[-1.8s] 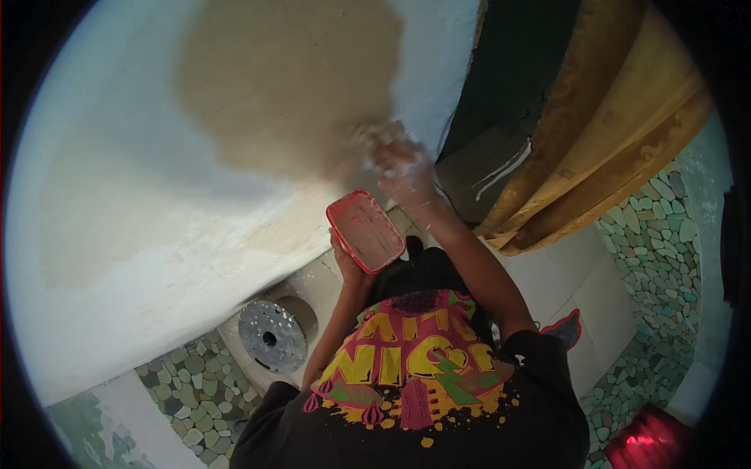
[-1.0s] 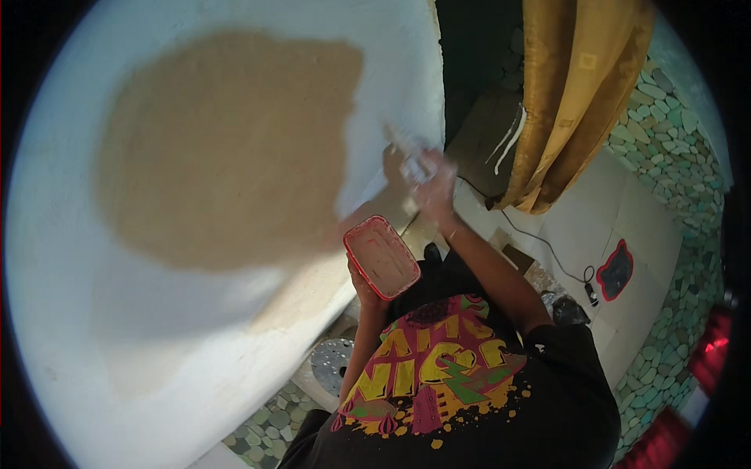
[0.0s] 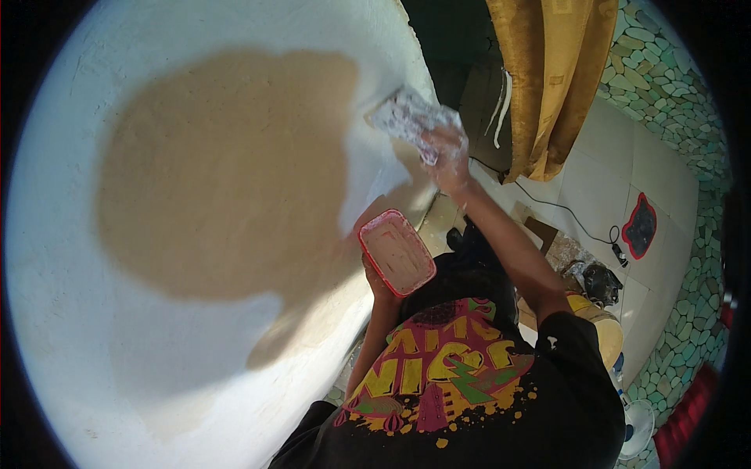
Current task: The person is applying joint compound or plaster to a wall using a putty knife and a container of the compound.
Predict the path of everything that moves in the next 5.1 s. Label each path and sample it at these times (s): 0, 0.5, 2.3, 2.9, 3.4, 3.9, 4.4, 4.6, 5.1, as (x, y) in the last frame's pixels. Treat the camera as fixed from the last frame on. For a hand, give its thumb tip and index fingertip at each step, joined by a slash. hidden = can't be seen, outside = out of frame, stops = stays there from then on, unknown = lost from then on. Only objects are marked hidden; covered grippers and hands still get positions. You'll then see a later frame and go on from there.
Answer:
red rectangular tub of plaster: (397, 252) (393, 256) (415, 296) (419, 308) (426, 318) (432, 327) (444, 328) (439, 323) (443, 318)
wide plaster-covered putty knife: (407, 120) (427, 124) (429, 181) (443, 193) (456, 196) (460, 225) (479, 228) (478, 246) (488, 226)
left hand: (364, 251)/(387, 232) (362, 255)/(385, 235) (385, 289)/(412, 270) (391, 304)/(413, 284) unknown
right hand: (414, 153)/(411, 135) (438, 146)/(426, 137) (436, 200)/(433, 175) (452, 221)/(443, 195) (467, 216)/(459, 195) (456, 243)/(454, 229) (478, 244)/(479, 227) (475, 260)/(472, 239) (483, 251)/(482, 230)

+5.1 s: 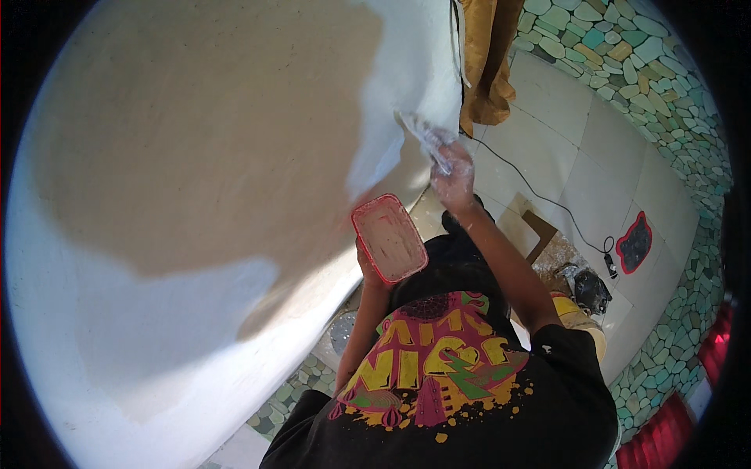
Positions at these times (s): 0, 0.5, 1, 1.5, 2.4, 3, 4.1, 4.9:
red rectangular tub of plaster: (388, 242) (391, 235) (396, 225) (428, 177) (410, 173) (409, 199) (403, 222) (402, 220)
wide plaster-covered putty knife: (425, 138) (431, 139) (422, 156) (460, 173) (449, 171) (489, 116) (445, 82) (437, 58)
right hand: (422, 164)/(416, 138) (441, 158)/(433, 143) (421, 172)/(418, 152) (462, 189)/(465, 176) (452, 183)/(453, 170) (490, 132)/(494, 114) (436, 114)/(435, 92) (428, 100)/(430, 75)

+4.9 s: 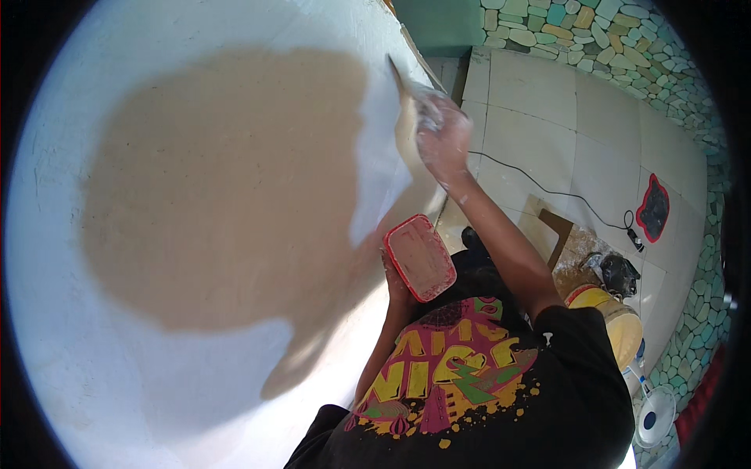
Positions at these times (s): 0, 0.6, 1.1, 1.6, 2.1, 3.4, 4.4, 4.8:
red rectangular tub of plaster: (420, 258) (424, 256) (431, 258) (438, 251) (433, 252) (433, 244) (434, 238) (444, 237)
wide plaster-covered putty knife: (417, 94) (416, 120) (388, 144) (388, 116) (395, 153) (376, 128) (383, 117) (361, 122)
left hand: (387, 247)/(412, 232) (386, 247)/(418, 231) (388, 248)/(415, 227) (397, 244)/(424, 224) (393, 240)/(417, 220) (392, 228)/(422, 211) (396, 226)/(428, 206) (407, 229)/(437, 209)
right hand: (419, 138)/(415, 113) (415, 151)/(403, 116) (409, 165)/(392, 129) (402, 162)/(389, 128) (403, 166)/(388, 128) (396, 146)/(377, 107) (409, 146)/(390, 121) (382, 149)/(369, 130)

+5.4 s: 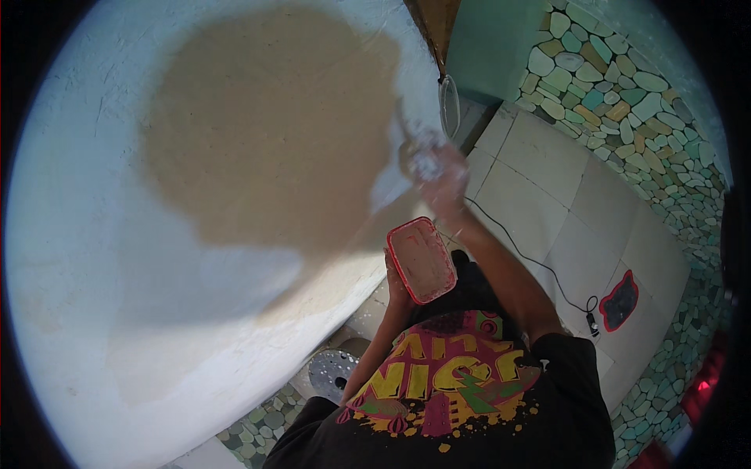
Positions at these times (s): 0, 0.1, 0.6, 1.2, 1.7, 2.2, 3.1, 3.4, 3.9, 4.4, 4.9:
red rectangular tub of plaster: (421, 259) (413, 268) (391, 295) (367, 310) (360, 309) (381, 300) (413, 279) (408, 279) (415, 279) (424, 281) (433, 277)
wide plaster-covered putty knife: (418, 147) (396, 176) (452, 132) (441, 149) (449, 138) (475, 48) (483, 28) (468, 49) (412, 98) (421, 118) (460, 86)
left hand: (386, 250)/(412, 233) (379, 254)/(405, 239) (359, 272)/(395, 264) (338, 291)/(369, 280) (332, 292)/(361, 281) (350, 287)/(376, 272) (379, 263)/(410, 247) (374, 266)/(405, 248) (380, 268)/(410, 250) (387, 274)/(411, 251) (393, 276)/(420, 247)
right hand: (435, 153)/(426, 134) (419, 170)/(406, 160) (446, 156)/(453, 147) (439, 159)/(443, 149) (439, 161)/(435, 154) (463, 68)/(474, 52) (467, 60)/(473, 45) (452, 93)/(452, 61) (420, 129)/(416, 101) (440, 150)/(435, 123) (462, 130)/(458, 102)

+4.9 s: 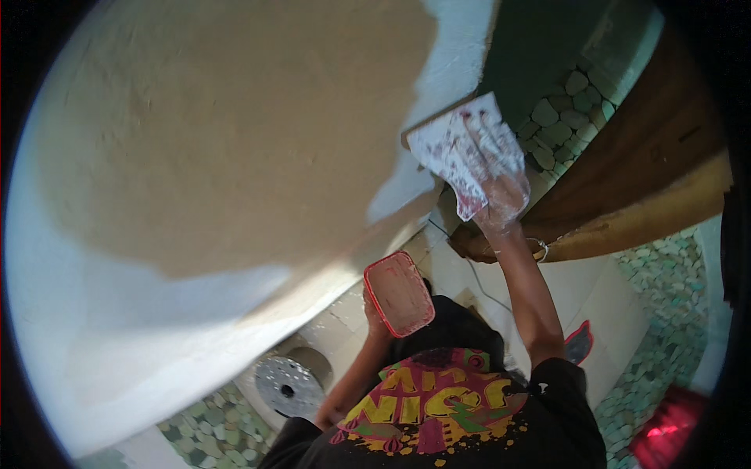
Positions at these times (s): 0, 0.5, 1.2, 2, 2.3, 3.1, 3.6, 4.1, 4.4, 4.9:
red rectangular tub of plaster: (399, 293) (406, 292) (406, 284) (411, 276) (410, 280) (407, 276) (396, 286) (390, 294) (397, 296) (398, 293)
wide plaster-covered putty knife: (464, 150) (423, 147) (427, 194) (453, 272) (426, 278) (430, 283) (482, 258) (406, 128) (395, 125) (396, 141)
left hand: (365, 286)/(393, 265) (373, 283)/(400, 266) (366, 273)/(400, 252) (362, 280)/(398, 247) (366, 291)/(401, 250) (373, 306)/(389, 259) (360, 300)/(379, 270) (346, 297)/(379, 272) (355, 300)/(385, 274) unknown
right hand: (455, 187)/(458, 162) (429, 190)/(425, 163) (437, 203)/(433, 186) (455, 289)/(455, 275) (431, 295)/(427, 276) (427, 300)/(430, 288) (482, 286)/(486, 248) (420, 166)/(420, 142) (411, 169)/(422, 149) (410, 160)/(416, 148)

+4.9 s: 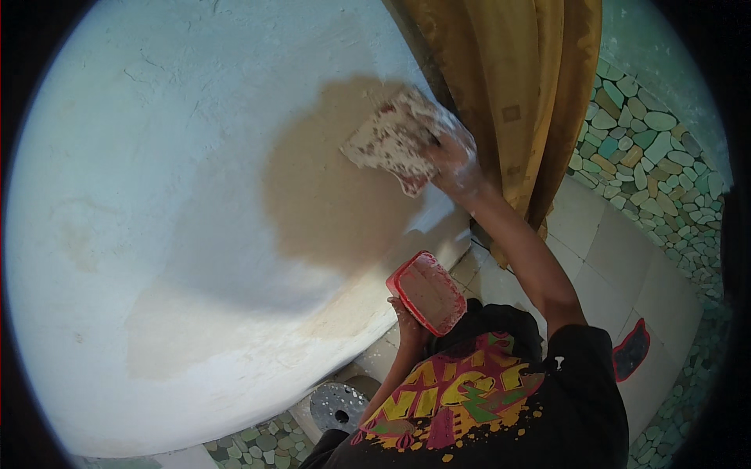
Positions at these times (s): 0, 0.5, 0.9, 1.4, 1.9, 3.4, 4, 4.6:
wide plaster-covered putty knife: (393, 140) (383, 176) (351, 138) (358, 143) (336, 135) (462, 55) (452, 69) (436, 94)
right hand: (408, 154)/(409, 142) (396, 187)/(392, 174) (382, 158)/(374, 132) (387, 168)/(380, 137) (380, 175)/(365, 139) (472, 109)/(471, 76) (452, 115)/(447, 81) (439, 138)/(433, 103)

